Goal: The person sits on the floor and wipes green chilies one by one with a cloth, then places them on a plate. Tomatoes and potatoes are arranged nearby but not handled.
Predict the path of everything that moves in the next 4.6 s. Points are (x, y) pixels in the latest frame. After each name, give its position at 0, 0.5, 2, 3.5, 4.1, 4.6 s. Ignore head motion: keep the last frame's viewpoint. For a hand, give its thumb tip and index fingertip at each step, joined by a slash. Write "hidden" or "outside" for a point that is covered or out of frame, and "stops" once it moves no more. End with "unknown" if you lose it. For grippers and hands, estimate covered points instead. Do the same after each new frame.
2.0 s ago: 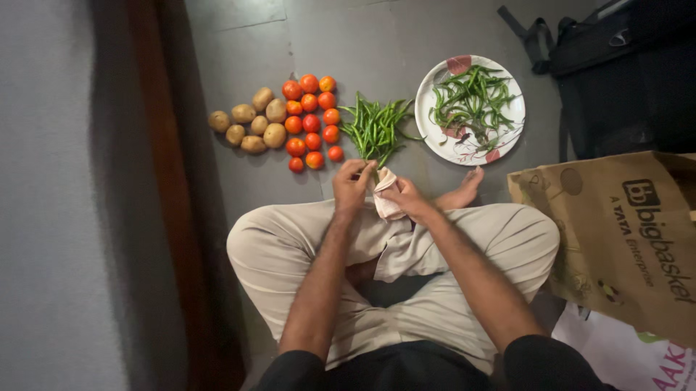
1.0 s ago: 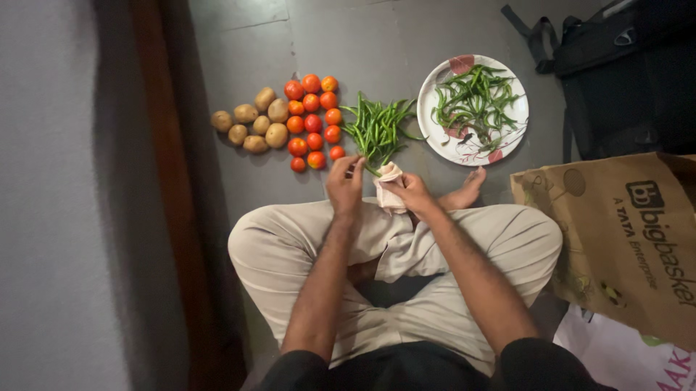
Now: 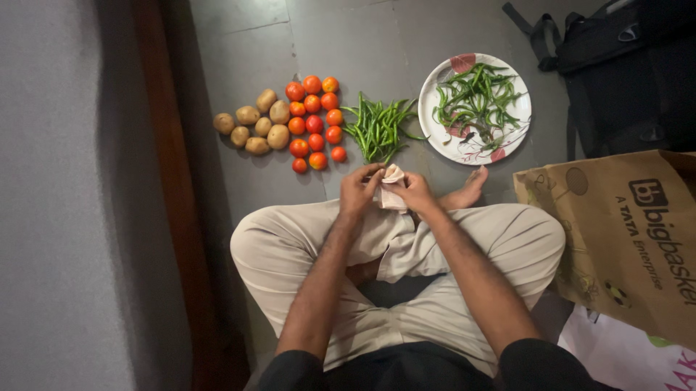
pale pink cloth: (393, 186) (388, 186) (386, 188) (434, 157) (430, 156) (475, 123)
green chili: (384, 172) (371, 173) (372, 175) (387, 153) hidden hidden
left hand: (382, 173)/(381, 165) (362, 161)/(357, 157) (366, 164)/(365, 160) (382, 149)/(380, 144) (385, 159)/(381, 145) (386, 173)/(385, 166)
right hand: (386, 185)/(386, 179) (382, 189)/(382, 183) (379, 190)/(380, 183) (436, 151)/(441, 145) (429, 149)/(433, 143) (474, 129)/(480, 115)

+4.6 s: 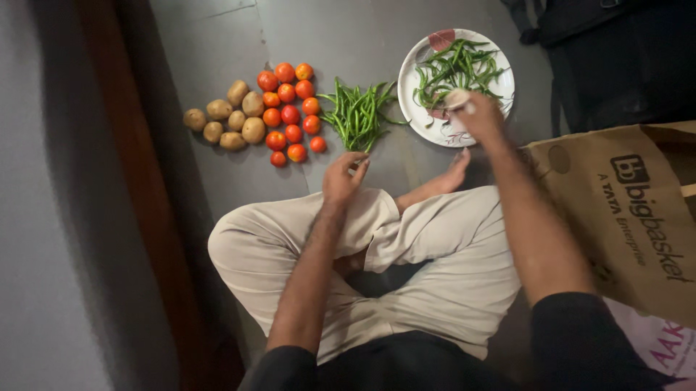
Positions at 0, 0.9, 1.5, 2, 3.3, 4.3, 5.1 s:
pale pink cloth: (457, 105) (418, 120) (427, 103) (460, 100) (376, 166) stops
left hand: (367, 163)/(366, 156) (368, 167)/(368, 160) (367, 167)/(365, 160) (367, 164)/(366, 155) (362, 166)/(361, 155) (353, 156)/(351, 151) (359, 160)/(358, 155)
right hand: (457, 112)/(462, 98) (420, 124)/(416, 108) (426, 107)/(430, 95) (462, 90)/(465, 85) (371, 168)/(372, 160) stops

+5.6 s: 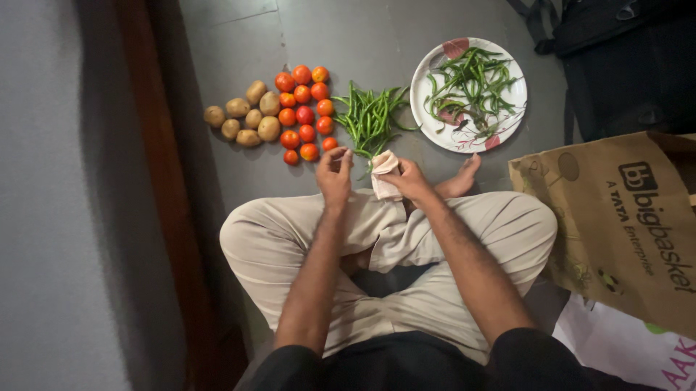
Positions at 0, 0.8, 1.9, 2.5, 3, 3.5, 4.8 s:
pale pink cloth: (385, 173) (391, 167) (397, 161) (407, 154) (399, 159) (402, 157) (423, 119)
green chili: (362, 155) (375, 158) (377, 158) (380, 155) (377, 155) (378, 153) hidden
left hand: (348, 153)/(345, 148) (368, 162)/(365, 160) (373, 165)/(370, 168) (372, 165)/(371, 162) (371, 165)/(368, 163) (371, 166)/(367, 166) (376, 167)/(373, 158)
right hand: (379, 175)/(380, 164) (384, 166)/(385, 160) (391, 160)/(394, 150) (401, 150)/(407, 141) (393, 159)/(394, 151) (397, 155)/(401, 147) (419, 119)/(425, 113)

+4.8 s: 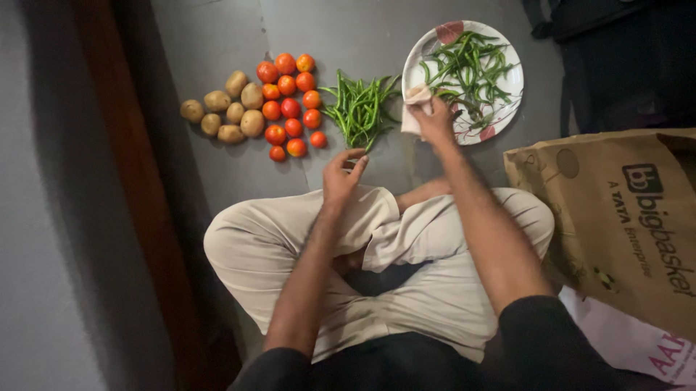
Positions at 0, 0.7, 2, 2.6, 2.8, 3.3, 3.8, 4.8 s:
pale pink cloth: (414, 108) (429, 85) (372, 175) (369, 172) (373, 168) (372, 161) (396, 147) (383, 167)
green chili: hidden hidden (355, 152) (341, 152) (357, 151) (362, 148) (371, 160) (346, 158)
left hand: (366, 160)/(362, 151) (370, 161)/(366, 153) (352, 153)/(352, 138) (325, 143)/(329, 141) (354, 151)/(357, 146) (358, 157)/(355, 152) (364, 167)/(366, 157) (332, 153)/(313, 136)
right hand: (410, 108)/(416, 101) (423, 81)/(423, 79) (367, 175)/(361, 167) (367, 171)/(362, 164) (368, 168)/(364, 161) (376, 156)/(373, 150) (396, 140)/(396, 134) (379, 165)/(378, 157)

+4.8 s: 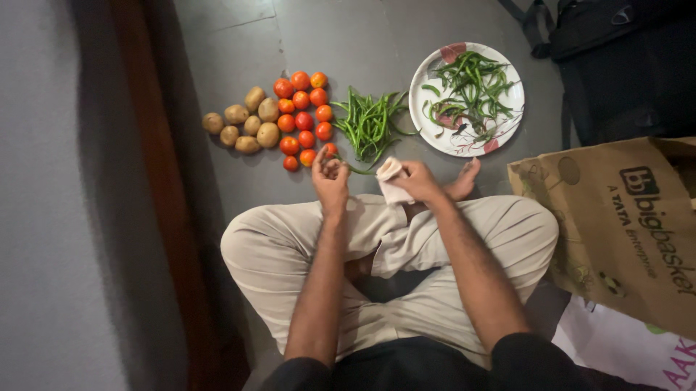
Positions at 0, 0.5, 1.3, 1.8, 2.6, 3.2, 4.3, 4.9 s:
pale pink cloth: (393, 179) (385, 182) (378, 189) (380, 187) stops
green chili: (358, 169) (374, 169) (365, 176) (366, 171) (371, 167) (368, 170) (372, 170) (364, 167)
left hand: (344, 165)/(327, 148) (373, 171)/(372, 164) (359, 166)/(359, 164) (356, 164)/(358, 158) (367, 167)/(366, 165) (363, 166)/(360, 165) (371, 171)/(367, 169) (352, 161)/(351, 162)
right hand: (389, 177)/(388, 169) (380, 185)/(378, 176) (371, 192)/(373, 179) (373, 187)/(373, 180) stops

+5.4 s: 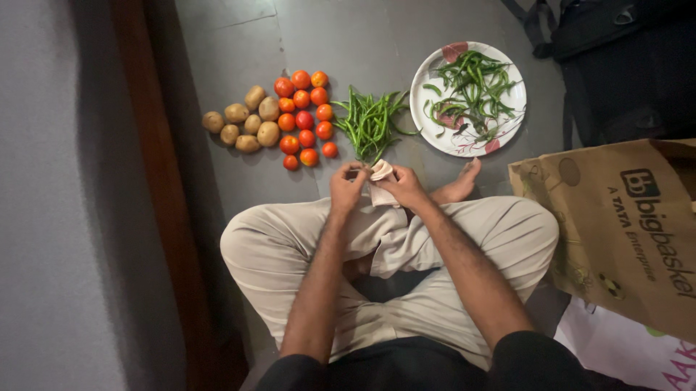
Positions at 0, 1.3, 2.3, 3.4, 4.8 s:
pale pink cloth: (382, 181) (388, 173) (419, 152) (420, 153) (470, 101)
left hand: (366, 169)/(365, 167) (360, 165)/(359, 164) (368, 169)/(364, 166) (386, 177)/(373, 143) (384, 169)/(382, 153)
right hand: (375, 182)/(375, 174) (380, 174)/(382, 165) (418, 144)/(424, 136) (419, 145)/(423, 138) (468, 96)/(477, 85)

